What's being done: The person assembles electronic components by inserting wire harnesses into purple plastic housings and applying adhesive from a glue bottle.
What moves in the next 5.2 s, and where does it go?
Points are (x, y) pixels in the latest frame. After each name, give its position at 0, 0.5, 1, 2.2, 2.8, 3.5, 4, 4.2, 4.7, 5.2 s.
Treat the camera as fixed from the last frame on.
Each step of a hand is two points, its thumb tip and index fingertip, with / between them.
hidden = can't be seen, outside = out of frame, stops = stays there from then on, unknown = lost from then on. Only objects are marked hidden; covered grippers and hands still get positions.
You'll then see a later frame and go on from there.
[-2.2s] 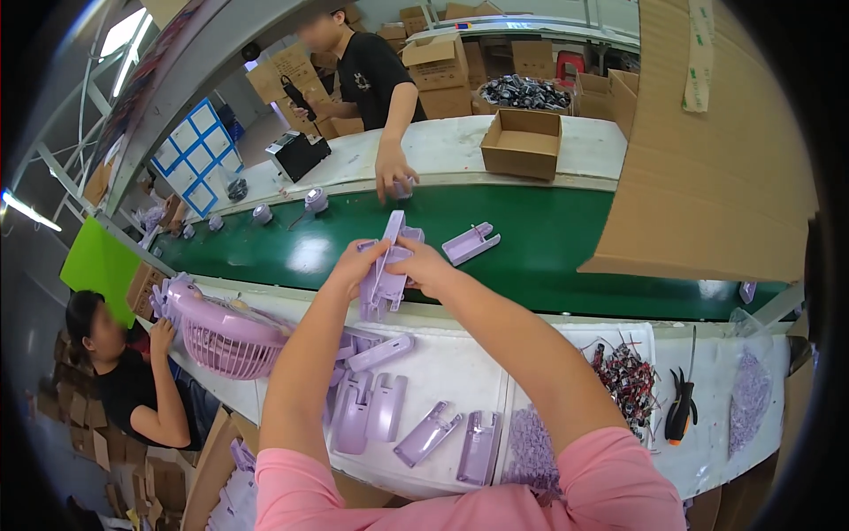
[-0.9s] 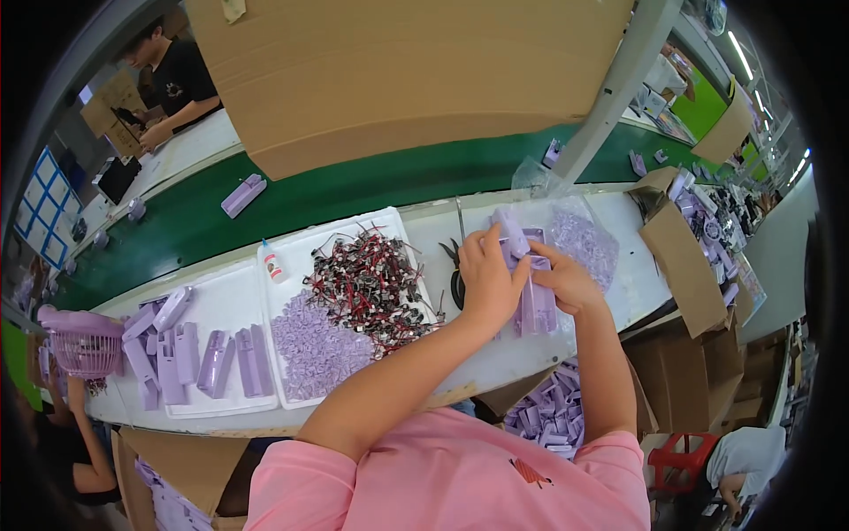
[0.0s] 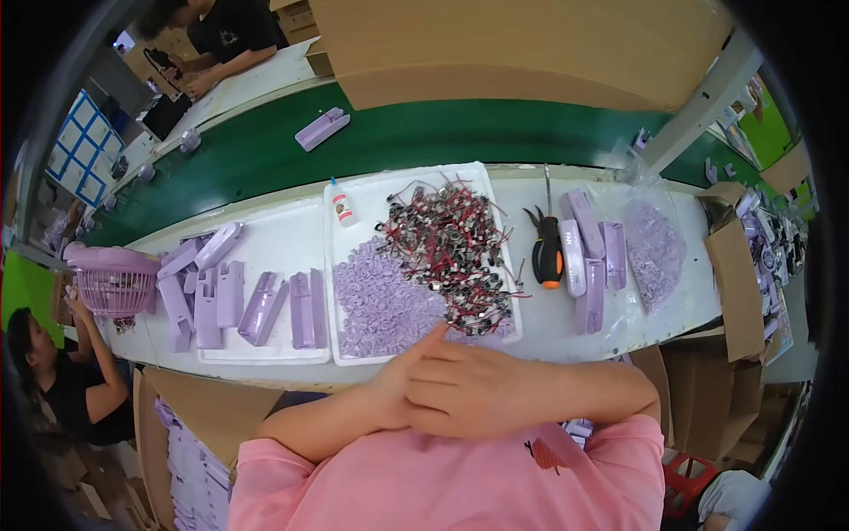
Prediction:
purple plastic housing: hidden (355, 329) (352, 317) (363, 312) (359, 322) (369, 321) (365, 322) (362, 318) (366, 307) (358, 281)
left hand: (440, 329)/(482, 352) (339, 318)/(389, 315) (335, 311)/(391, 300) (358, 298)/(396, 285) (347, 302)/(392, 304) (362, 304)/(393, 308) (343, 297)/(390, 302) (343, 298)/(386, 298) (342, 274)/(391, 283) (345, 256)/(381, 275)
right hand: (430, 422)/(416, 415) (419, 285)/(416, 273) (434, 246)/(429, 235) (421, 306)/(422, 293) (382, 296)/(381, 291) (381, 298)/(374, 291) (380, 296)/(374, 291) (375, 295)/(368, 289) (386, 277)/(374, 262) (386, 278)/(374, 223)

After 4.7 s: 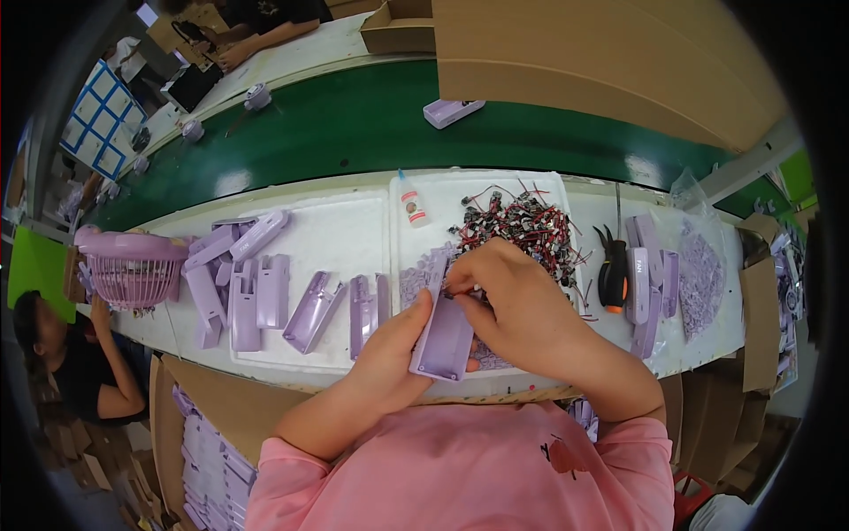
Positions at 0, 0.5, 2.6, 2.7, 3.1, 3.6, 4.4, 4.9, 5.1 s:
purple plastic housing: (444, 329) (437, 299) (439, 136) stops
purple plastic housing: (639, 284) (639, 284) (395, 337) (400, 339) (409, 344) (408, 316) (432, 351) stops
left hand: (416, 289)/(467, 299) (422, 269)/(457, 290) (355, 308)/(413, 317) (358, 308)/(417, 320) (367, 312)/(432, 329) (445, 336)/(415, 290) (364, 306)/(456, 328) (381, 306)/(459, 329) (385, 309)/(456, 330)
right hand: (469, 297)/(461, 282) (477, 304)/(473, 242) (466, 287)/(479, 277) (466, 292)/(478, 279) (474, 292)/(483, 282) (455, 316)/(456, 308) (453, 321)/(450, 316) stops

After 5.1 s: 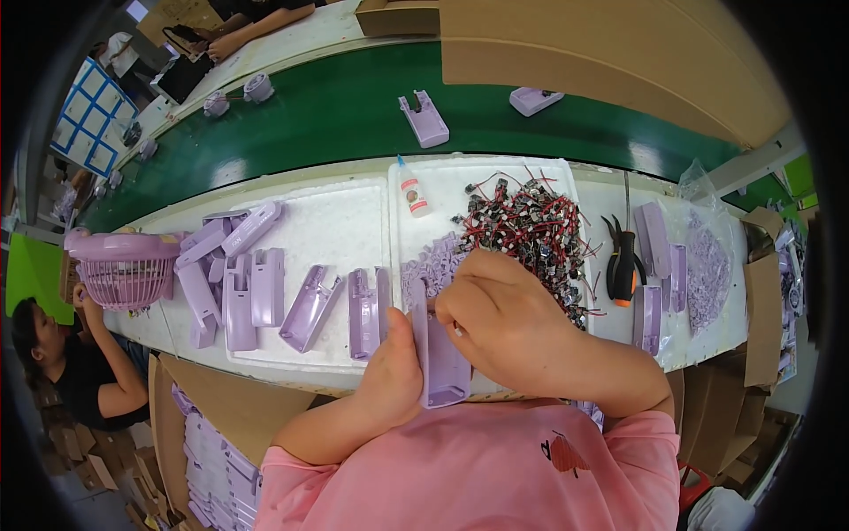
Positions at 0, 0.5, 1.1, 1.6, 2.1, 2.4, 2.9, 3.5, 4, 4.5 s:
purple plastic housing: (440, 350) (437, 327) (408, 246) (360, 133) (414, 128) stops
purple plastic housing: (654, 239) (654, 239) (654, 239) (654, 239) (607, 222) (445, 314) (416, 317) (456, 318) (461, 338) (461, 345)
left hand: (386, 307)/(460, 327) (382, 273)/(457, 293) (382, 182)/(421, 223) (343, 105)/(345, 128) (357, 189)/(376, 182) (396, 278)/(467, 313) (378, 305)/(433, 305) (489, 335)/(485, 324) (487, 362)/(490, 338) (487, 368)/(491, 349)
right hand: (460, 317)/(454, 314) (449, 297)/(452, 286) (569, 278)/(568, 221) (649, 272)/(657, 272) (631, 269)/(639, 259) (519, 320)/(508, 302) (544, 354)/(550, 346) (506, 331)/(510, 316) (500, 320)/(506, 312) (485, 321)/(482, 319)

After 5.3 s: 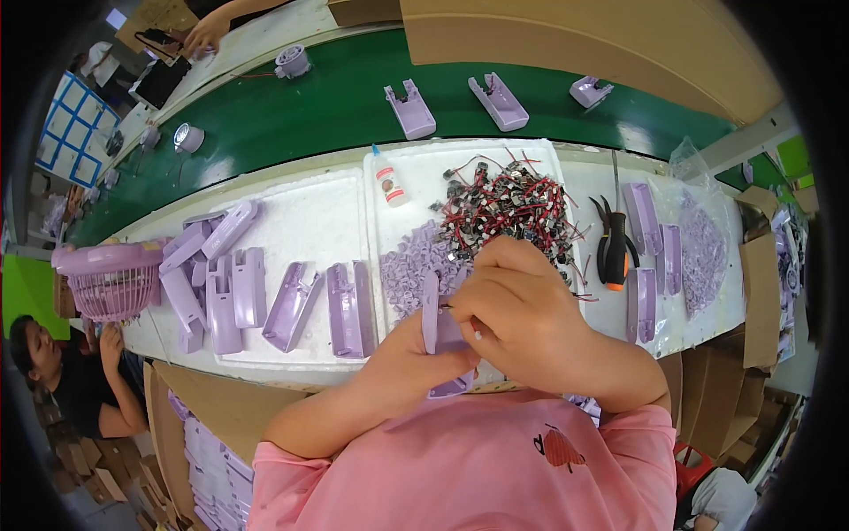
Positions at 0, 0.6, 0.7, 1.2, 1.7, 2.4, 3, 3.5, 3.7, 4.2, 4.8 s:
purple plastic housing: (444, 335) (443, 334) (443, 335) (437, 320) (380, 131) (429, 100) stops
purple plastic housing: (642, 304) (642, 304) (642, 304) (642, 304) (642, 304) (644, 280) (379, 309) (403, 321) (402, 326) (408, 330) (421, 320)
left hand: (475, 356)/(481, 334) (474, 352)/(479, 333) (473, 353)/(478, 332) (457, 328)/(467, 309) (374, 133)/(370, 141) (351, 91)/(332, 85) (336, 268)/(415, 300) (363, 288)/(430, 306) (366, 293)/(426, 302) (372, 301)/(428, 304) (381, 288)/(446, 305)
right hand: (474, 320)/(471, 313) (469, 315)/(461, 315) (465, 312)/(456, 312) (463, 285)/(449, 263) (638, 267)/(636, 252) (639, 302)/(647, 299) (535, 335)/(526, 323) (496, 338)/(504, 330) (480, 336)/(490, 326) (481, 327)/(490, 313) (478, 290)/(474, 277)

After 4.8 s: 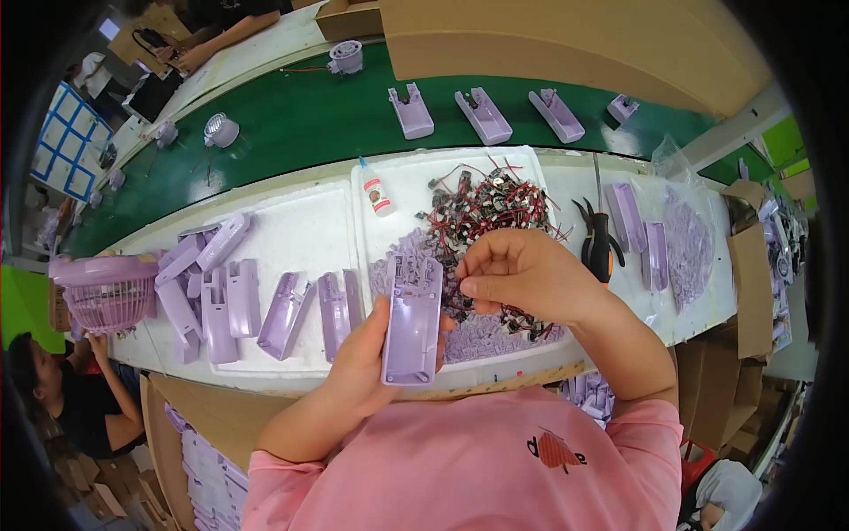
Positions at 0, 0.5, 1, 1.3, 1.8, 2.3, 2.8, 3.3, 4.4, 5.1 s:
purple plastic housing: (413, 324) (426, 326) (425, 324) (429, 307) (447, 286) (398, 111) (438, 110) stops
purple plastic housing: (625, 218) (625, 218) (625, 218) (625, 218) (625, 218) (625, 218) (633, 196) (369, 303) (404, 315) (411, 332)
left hand: (373, 293)/(436, 309) (383, 291)/(442, 301) (387, 289)/(438, 294) (405, 279)/(442, 281) (424, 247)/(457, 261) (380, 103)/(369, 126) (398, 128)/(384, 120) (337, 259)/(399, 281) (433, 323)/(431, 297) (427, 348)/(441, 317)
right hand: (467, 293)/(463, 280) (441, 292)/(441, 286) (438, 291)/(440, 286) (438, 276)/(438, 266) (459, 257)/(446, 224) (654, 228)/(655, 230) (628, 221)/(635, 221) (463, 291)/(449, 276) (449, 327)/(444, 315) (467, 338)/(460, 326)

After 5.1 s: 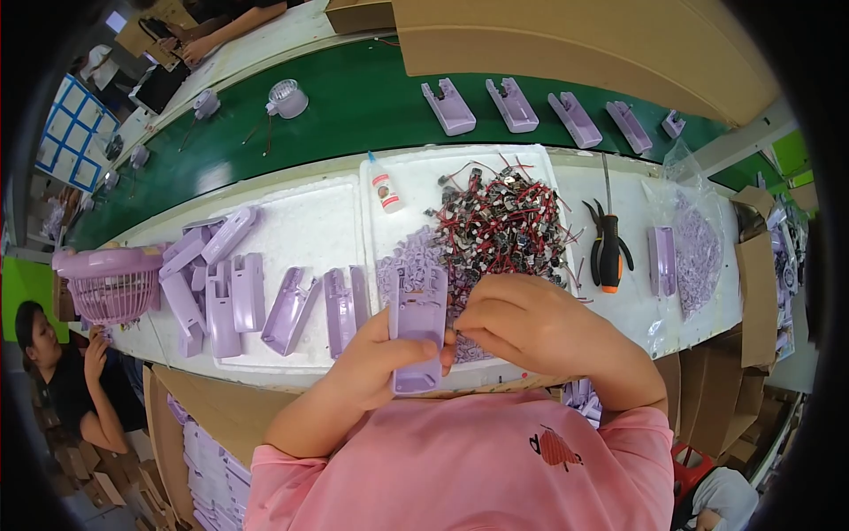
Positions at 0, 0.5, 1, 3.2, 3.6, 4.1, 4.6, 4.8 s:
purple plastic housing: (418, 332) (426, 344) (422, 342) (418, 113) stops
purple plastic housing: (662, 260) (662, 260) (662, 260) (342, 314) (390, 324) (406, 333) (408, 338) (410, 339)
left hand: (433, 348)/(448, 317) (416, 352)/(452, 320) (413, 348)/(449, 319) (306, 269)/(379, 273) (352, 285)/(412, 290) (363, 299)/(428, 324) (368, 297)/(432, 312) (369, 296)/(432, 309)
right hand: (474, 339)/(467, 327) (453, 313)/(447, 304) (438, 312)/(430, 306) (471, 286)/(466, 276) (457, 287)/(450, 279) (464, 267)/(452, 254) (420, 301)/(414, 294) (424, 311)/(414, 280)

